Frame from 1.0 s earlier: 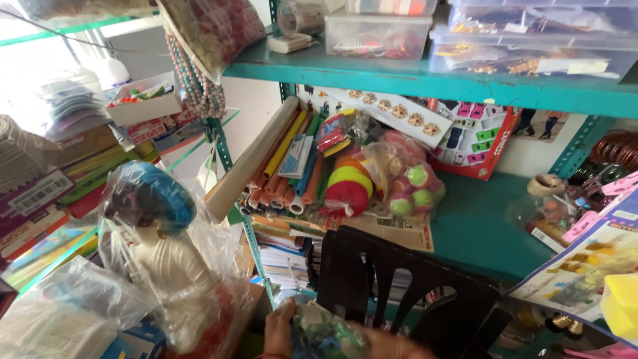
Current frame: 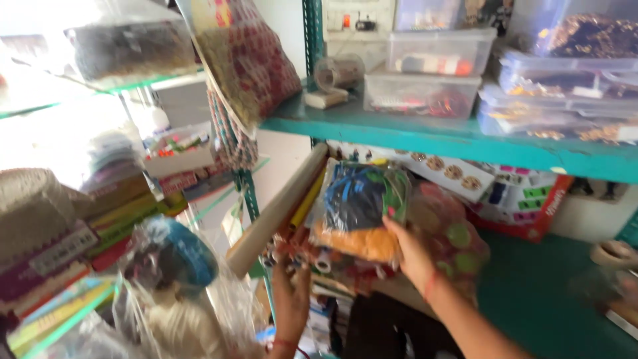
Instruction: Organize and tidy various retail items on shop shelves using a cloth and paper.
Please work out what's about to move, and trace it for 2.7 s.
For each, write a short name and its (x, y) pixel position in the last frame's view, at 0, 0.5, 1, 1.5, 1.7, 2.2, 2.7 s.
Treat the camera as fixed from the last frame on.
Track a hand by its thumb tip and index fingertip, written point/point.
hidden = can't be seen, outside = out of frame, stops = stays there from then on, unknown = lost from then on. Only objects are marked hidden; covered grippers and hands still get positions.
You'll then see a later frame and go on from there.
plastic packet of blue and orange items: (357, 211) (344, 162) (344, 162) hidden hidden hidden hidden
left hand: (305, 264)/(286, 249) (312, 296)/(299, 278) outside outside outside outside outside
right hand: (386, 218)/(384, 220) (363, 255)/(368, 248) outside outside outside outside outside

